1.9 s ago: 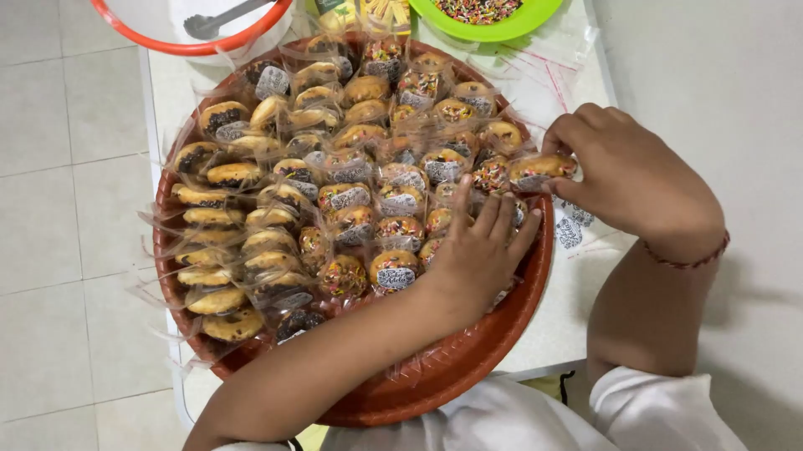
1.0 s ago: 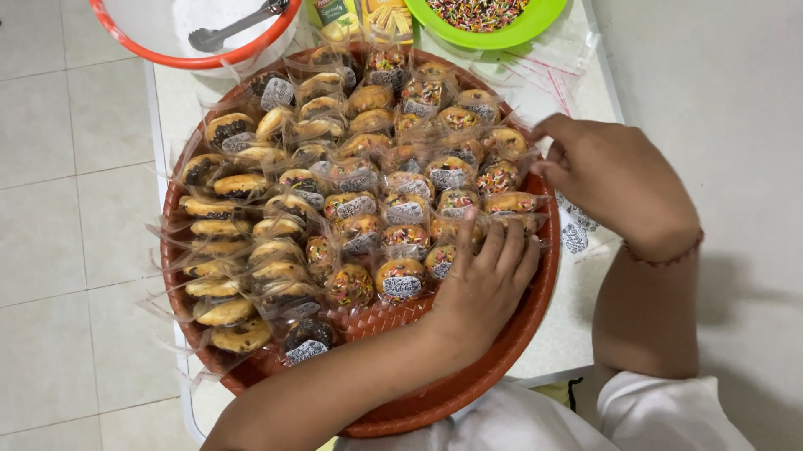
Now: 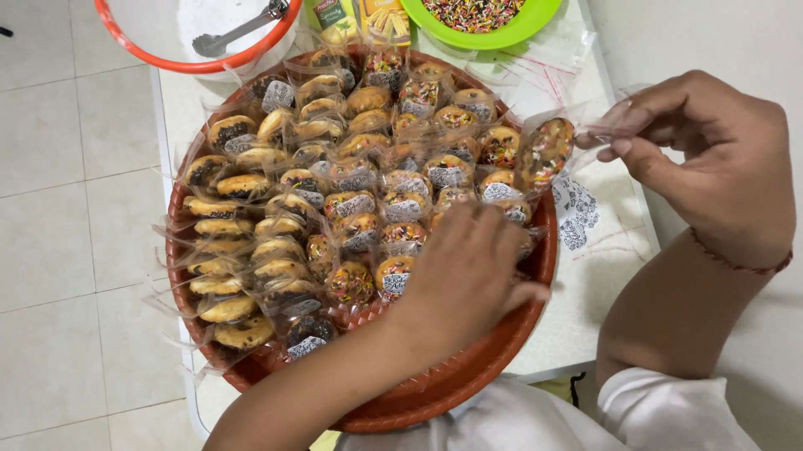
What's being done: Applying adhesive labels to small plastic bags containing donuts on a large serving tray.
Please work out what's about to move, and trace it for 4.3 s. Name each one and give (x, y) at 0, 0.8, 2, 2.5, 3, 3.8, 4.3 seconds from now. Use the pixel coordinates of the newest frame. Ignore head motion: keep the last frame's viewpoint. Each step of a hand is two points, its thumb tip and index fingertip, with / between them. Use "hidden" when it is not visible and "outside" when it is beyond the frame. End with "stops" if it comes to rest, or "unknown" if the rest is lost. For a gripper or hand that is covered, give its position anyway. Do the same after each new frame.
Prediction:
bagged sprinkle donut: (547, 150) (369, 155) (359, 138) (378, 148) (383, 155) stops
white printed label: hidden hidden (608, 161) (539, 80) (451, 108) (430, 134) (417, 136)
left hand: (554, 299)/(508, 240) (393, 167)/(347, 130) (376, 161)/(326, 116) (380, 166)/(361, 122) (381, 176)/(356, 123) (382, 168)/(354, 117) (380, 166)/(351, 115)
right hand: (609, 142)/(626, 125) (571, 195)/(571, 184) (628, 157)/(618, 157) (548, 50)/(525, 55) (448, 118)/(478, 71) (435, 131)/(453, 119) (432, 127)/(432, 117)

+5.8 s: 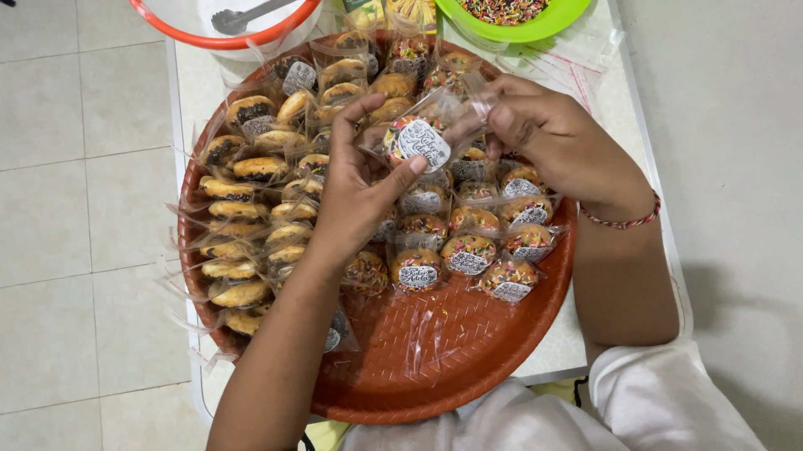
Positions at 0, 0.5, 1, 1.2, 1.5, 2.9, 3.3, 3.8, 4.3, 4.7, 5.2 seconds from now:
bagged sprinkle donut: (415, 140) (423, 154) (431, 169) (436, 168) (432, 171) (437, 186) (439, 193) (445, 195) (447, 195) (447, 191) (382, 165)
white printed label: (424, 145) (425, 169) (427, 186) (431, 186) (429, 188) hidden hidden hidden hidden hidden (382, 183)
left hand: (421, 163)/(380, 101) (434, 178)/(402, 116) (406, 151)/(404, 127) (415, 153)/(416, 135) (413, 154)/(408, 151) (424, 164)/(414, 166) (427, 162)/(425, 154) (433, 164)/(434, 158) (432, 165)/(433, 160) (433, 162)/(433, 157) (345, 134)/(339, 136)
right hand: (491, 116)/(449, 134) (446, 170)/(438, 131) (433, 175)/(439, 133) (447, 181)/(454, 151) (468, 171)/(470, 144) (432, 157)/(421, 157) (433, 170)/(432, 161) (450, 167)/(452, 166) (443, 164)/(440, 152) (446, 155)/(440, 153) (610, 92)/(627, 96)

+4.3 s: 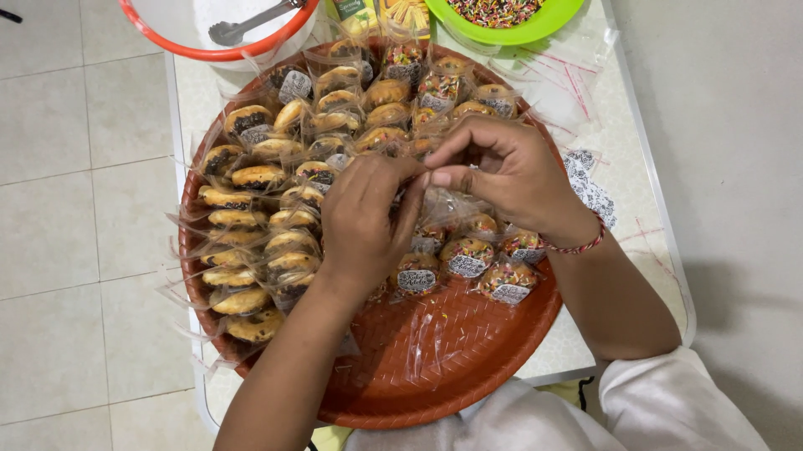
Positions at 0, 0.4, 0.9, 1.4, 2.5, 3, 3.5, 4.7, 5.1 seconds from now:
bagged sprinkle donut: (439, 203) (439, 199) (373, 176) (378, 188) (384, 191) (422, 194) (422, 202) (447, 198) (440, 199)
white printed label: hidden hidden (373, 194) (377, 202) (381, 207) (419, 210) (420, 217) (446, 212) (439, 210)
thin clear peel-off strip: hidden hidden (535, 170) (425, 340) hidden hidden hidden hidden hidden
left hand: (423, 174)/(424, 169) (424, 171)/(424, 166) (335, 146)/(329, 148) (333, 158)/(331, 158) (335, 162)/(335, 160) (387, 170)/(386, 160) (384, 174)/(382, 168) (413, 176)/(408, 178) (404, 175)/(387, 171)
right hand: (434, 172)/(431, 160) (437, 164)/(431, 161) (598, 98)/(615, 102) (440, 336)/(436, 330) (455, 296)/(445, 310) (471, 180)/(464, 173) (469, 184)/(460, 174) (490, 176)/(498, 175) (483, 182)/(471, 194)

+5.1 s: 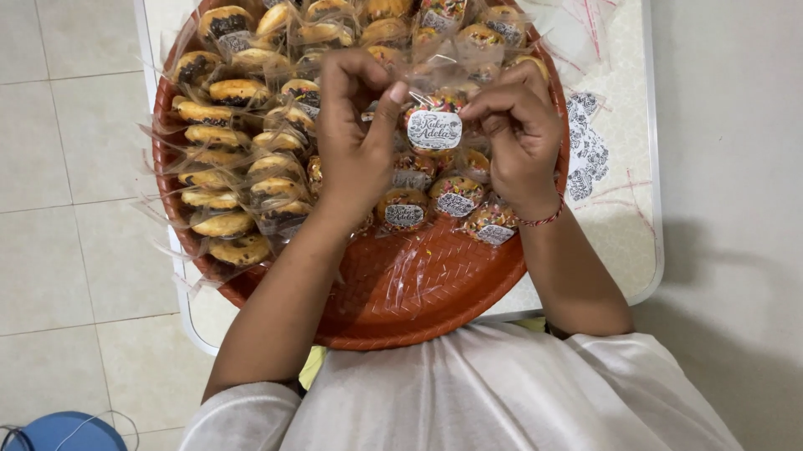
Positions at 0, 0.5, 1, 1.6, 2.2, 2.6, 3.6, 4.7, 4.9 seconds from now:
bagged sprinkle donut: (435, 116) (442, 103) (445, 83) (442, 85) (444, 98) (444, 100) (577, 81) (520, 106) (520, 106)
white printed label: (434, 129) (445, 119) (443, 100) (440, 103) (440, 115) (442, 117) (575, 93) (519, 115) (519, 115)
left hand: (400, 86)/(383, 77) (419, 105)/(424, 73) (442, 104)/(415, 47) (440, 102)/(417, 63) (437, 123)/(416, 95) (444, 124)/(406, 72) (492, 228)/(566, 128) (511, 215)/(562, 149) (515, 220)/(560, 150)
right hand: (482, 103)/(469, 114) (478, 112)/(471, 85) (442, 111)/(487, 47) (439, 110)/(473, 55) (459, 121)/(484, 87) (448, 127)/(510, 63) (567, 100)/(625, 59) (573, 82)/(582, 64) (552, 74)/(583, 49)

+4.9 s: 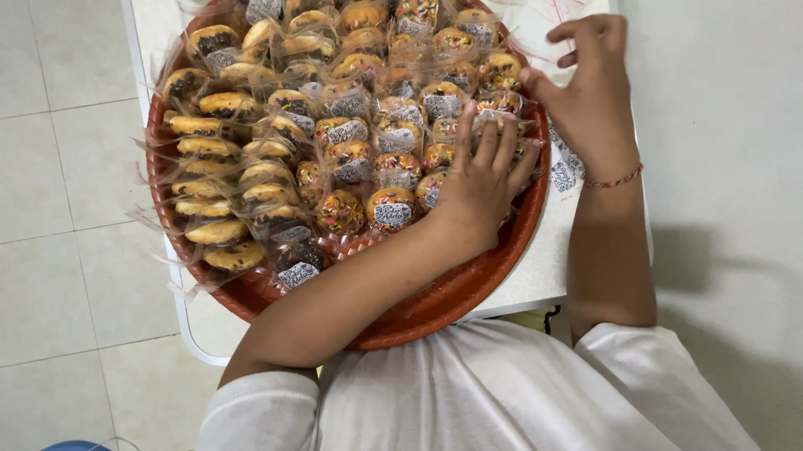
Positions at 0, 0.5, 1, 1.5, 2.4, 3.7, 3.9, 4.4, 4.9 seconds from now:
bagged sprinkle donut: (501, 71) (548, 46) (454, 124) (312, 49) (342, 71) (377, 112) (377, 112) (370, 102) (371, 96)
white printed label: hidden hidden hidden hidden (583, 118) (427, 61) (415, 84) (387, 82) (384, 94)
left hand: (501, 214)/(538, 143) (503, 232)/(537, 147) (443, 166)/(424, 81) (318, 74)/(295, 36) (338, 95)/(336, 62) (376, 130)/(375, 93) (378, 130)/(373, 84) (372, 117)/(370, 84) (374, 115)/(374, 85)
right hand: (522, 70)/(549, 44) (576, 34)/(587, 39) (502, 90)/(518, 73) (569, 134)/(561, 124) (575, 126)/(595, 88) (434, 47)/(451, 28) (421, 69)/(429, 51) (441, 29)/(407, 52) (422, 55)/(400, 71)

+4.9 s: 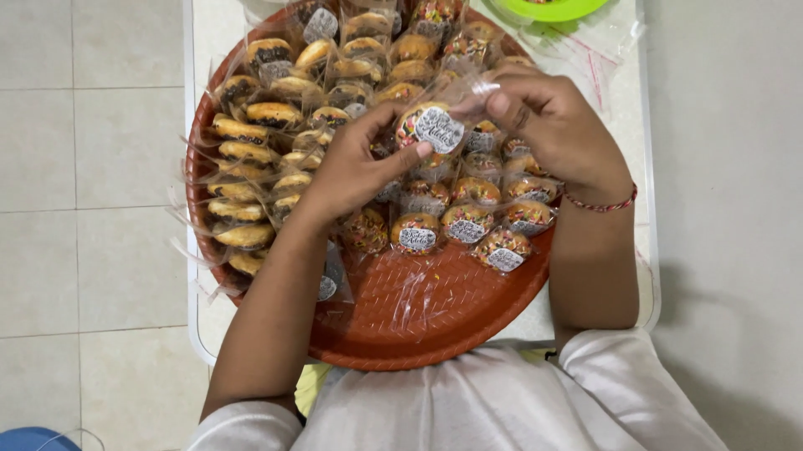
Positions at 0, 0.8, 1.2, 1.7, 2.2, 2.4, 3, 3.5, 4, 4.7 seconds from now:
bagged sprinkle donut: (427, 129) (426, 130) (420, 132) (426, 126) (428, 139) (423, 145) (412, 172) (422, 177) (429, 171) (381, 142)
white printed label: (438, 129) (431, 140) (426, 144) (433, 143) (430, 152) (425, 158) hidden hidden hidden (378, 159)
left hand: (425, 147)/(424, 117) (426, 147)/(423, 122) (426, 147)/(423, 115) (435, 161)/(416, 101) (403, 119)/(404, 113) (402, 120)/(402, 117) (402, 135)/(402, 136) (424, 140)/(416, 135) (423, 139)/(421, 134) (346, 99)/(344, 111)
right hand: (486, 101)/(457, 110) (459, 132)/(446, 122) (459, 146)/(438, 126) (442, 146)/(443, 50) (439, 149)/(429, 89) (435, 161)/(427, 93) (463, 123)/(445, 115) (432, 142)/(425, 132) (440, 139)/(432, 135) (568, 149)/(580, 152)

